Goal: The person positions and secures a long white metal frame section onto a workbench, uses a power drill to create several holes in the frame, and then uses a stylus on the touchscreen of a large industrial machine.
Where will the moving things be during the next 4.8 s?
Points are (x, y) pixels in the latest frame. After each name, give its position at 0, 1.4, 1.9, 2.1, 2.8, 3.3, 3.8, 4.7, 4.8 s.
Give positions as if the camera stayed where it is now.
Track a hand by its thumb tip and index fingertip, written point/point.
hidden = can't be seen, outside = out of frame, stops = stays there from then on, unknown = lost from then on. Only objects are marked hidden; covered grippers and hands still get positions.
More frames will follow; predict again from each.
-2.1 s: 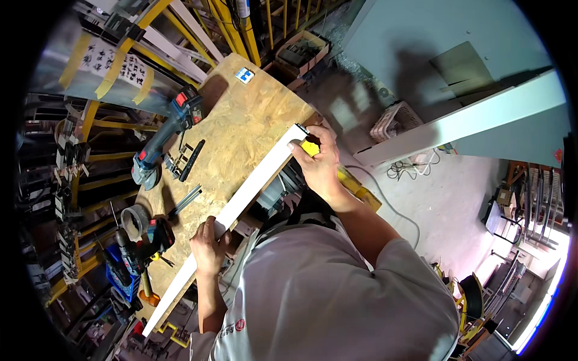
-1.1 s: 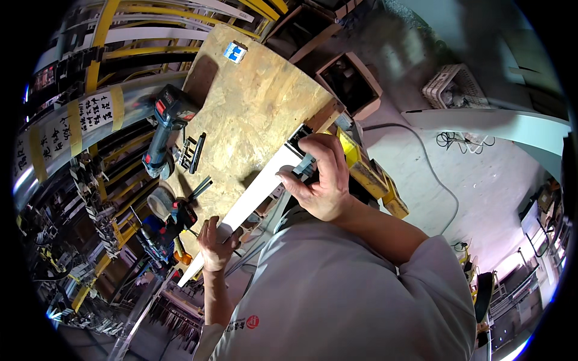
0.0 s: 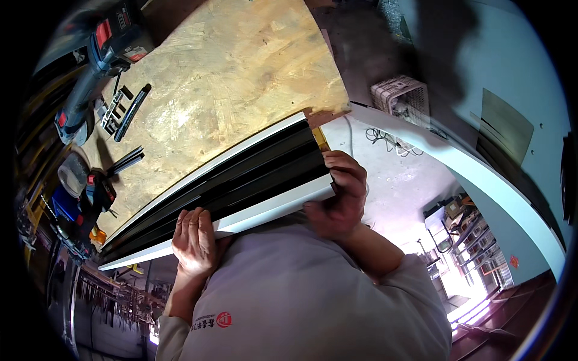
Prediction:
long white aluminium frame profile: (221, 199) (216, 204) (197, 189) (186, 188) outside hidden hidden (180, 184) (187, 179)
left hand: (235, 231)/(205, 208) (219, 220)/(190, 194) (193, 210)/(182, 192) (183, 216)/(173, 200) (108, 359)/(91, 353) unknown
right hand: (302, 202)/(332, 172) (291, 183)/(333, 139) (298, 166)/(312, 144) (286, 168)/(297, 146) outside unknown

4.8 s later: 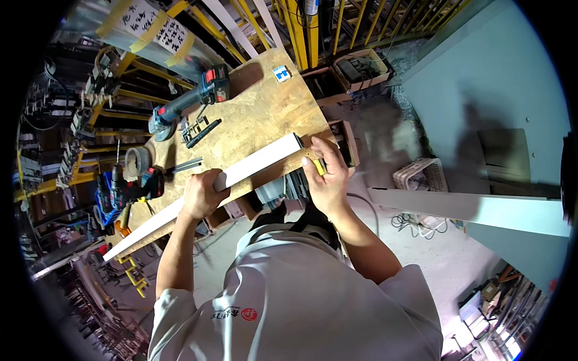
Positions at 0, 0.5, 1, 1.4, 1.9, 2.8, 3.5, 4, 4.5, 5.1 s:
long white aluminium frame profile: (226, 179) (230, 186) (227, 185) (189, 204) (190, 204) (176, 208) (174, 204) (175, 203) (175, 205) (183, 205)
left hand: (228, 188)/(222, 178) (226, 193)/(220, 177) (226, 195)/(220, 174) (227, 192)/(219, 173) (233, 192)/(224, 174) (245, 182)/(235, 170) (248, 177)/(238, 168) (249, 177)/(238, 167) (246, 180)/(237, 168) (241, 186)/(231, 168)
right hand: (304, 159)/(315, 140) (291, 155)/(302, 133) (293, 153)/(304, 133) (300, 148)/(306, 134) (321, 134)/(317, 129) (333, 119)/(329, 115) (332, 114)/(330, 110) (333, 111)/(329, 112) (329, 112)/(326, 117) (322, 121)/(323, 121)

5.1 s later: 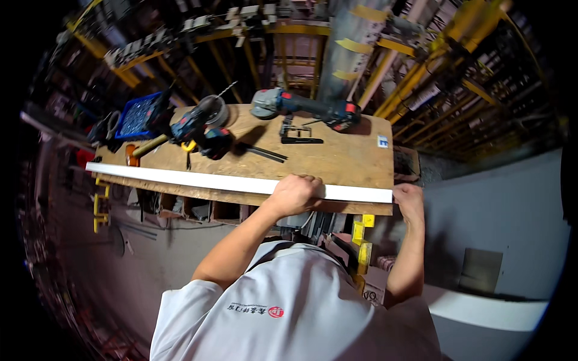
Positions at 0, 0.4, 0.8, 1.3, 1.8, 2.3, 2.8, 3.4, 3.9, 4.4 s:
long white aluminium frame profile: (233, 184) (237, 184) (243, 183) (240, 182) (254, 167) (230, 161) (232, 172) (224, 178) (170, 162) (150, 165)
left hand: (316, 204)/(317, 185) (314, 202)/(315, 184) (312, 202)/(313, 183) (306, 198)/(309, 180) (301, 195)/(295, 166) (295, 193)/(284, 174) (299, 198)/(287, 176) (288, 221)/(287, 191) (198, 283)/(198, 282) (143, 239)/(143, 236)
right hand: (394, 191)/(392, 192) (392, 191)/(390, 191) (390, 192)/(389, 191) (383, 205)/(385, 191) (359, 248)/(372, 243) (344, 252)/(362, 242) (348, 251)/(363, 243) (358, 248)/(373, 241) (243, 229)/(246, 218) (133, 189)/(126, 180)

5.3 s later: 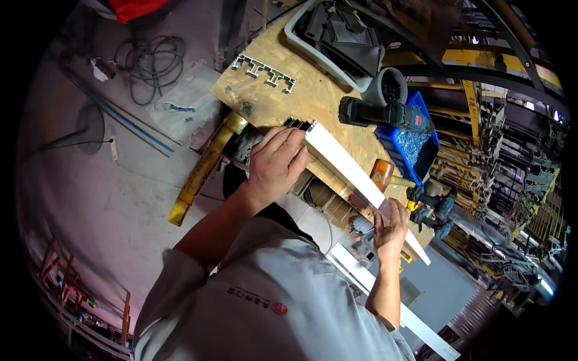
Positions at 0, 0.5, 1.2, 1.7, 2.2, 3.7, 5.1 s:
long white aluminium frame profile: (370, 192) (372, 192) (368, 183) (371, 183) (377, 199) stops
left hand: (303, 148)/(303, 131) (304, 154)/(306, 134) (319, 170)/(314, 136) (320, 172)/(312, 135) (292, 154)/(288, 126) (282, 116)/(283, 96) (274, 132)/(278, 125)
right hand: (380, 214)/(392, 200) (381, 213)/(389, 200) (386, 215)/(392, 202) (384, 214)/(393, 198) (380, 237)/(395, 224) (332, 171)/(347, 160) (339, 185)/(377, 161)

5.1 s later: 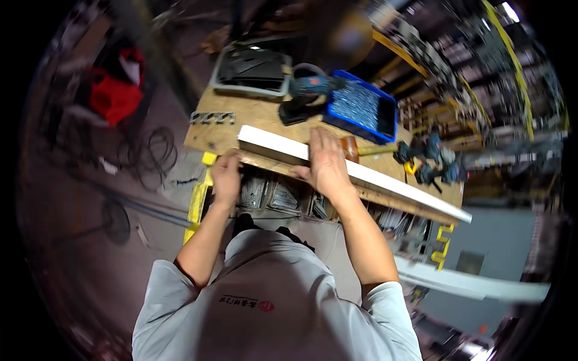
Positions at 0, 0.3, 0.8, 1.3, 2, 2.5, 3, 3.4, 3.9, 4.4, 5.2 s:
long white aluminium frame profile: (356, 175) (353, 173) (417, 168) (550, 132) (515, 69) (465, 127) (441, 134) (435, 133) (437, 136) (412, 141) (342, 172)
left hand: (234, 157)/(236, 151) (269, 176)/(271, 169) (376, 179)/(375, 141) (528, 160)/(523, 143) (510, 94)/(500, 88) (461, 92)/(447, 91) (423, 86)/(412, 91) (412, 86)/(401, 94) (411, 95)/(405, 83) (374, 107)/(371, 90) (241, 160)/(241, 157)
right hand: (295, 169)/(312, 133) (303, 168)/(320, 155) (426, 192)/(448, 164) (537, 159)/(525, 125) (519, 104)/(498, 69) (484, 100)/(461, 77) (458, 92)/(440, 76) (450, 94)/(434, 78) (451, 104)/(436, 83) (425, 116)/(418, 91) (299, 168)/(313, 155)

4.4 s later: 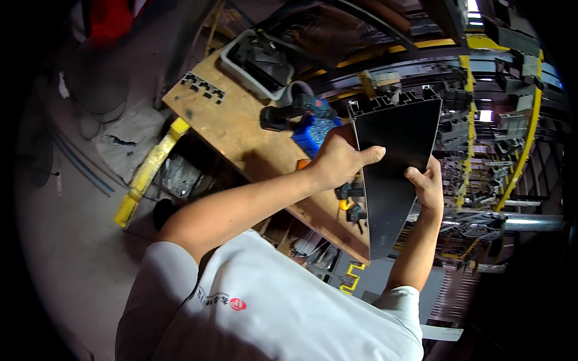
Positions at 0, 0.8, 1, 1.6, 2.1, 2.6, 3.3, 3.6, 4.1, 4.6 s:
long white aluminium frame profile: (391, 183) (307, 190) (306, 191) (314, 196) (321, 135) stops
left hand: (382, 150)/(382, 137) (211, 142)/(209, 140) (207, 141)/(206, 137) (218, 129)/(224, 117) (206, 93)/(203, 83) (276, 258)/(276, 255) (305, 319)/(305, 315) (307, 337)/(308, 334) (316, 353)/(317, 351) outside
right hand: (404, 170)/(403, 151) (268, 173)/(286, 166) (262, 172)/(280, 165) (262, 175)/(279, 164) (266, 251)/(286, 241) (255, 320)/(258, 318) (267, 348)/(262, 347) (225, 340)/(221, 338) (251, 359)/(248, 358) outside

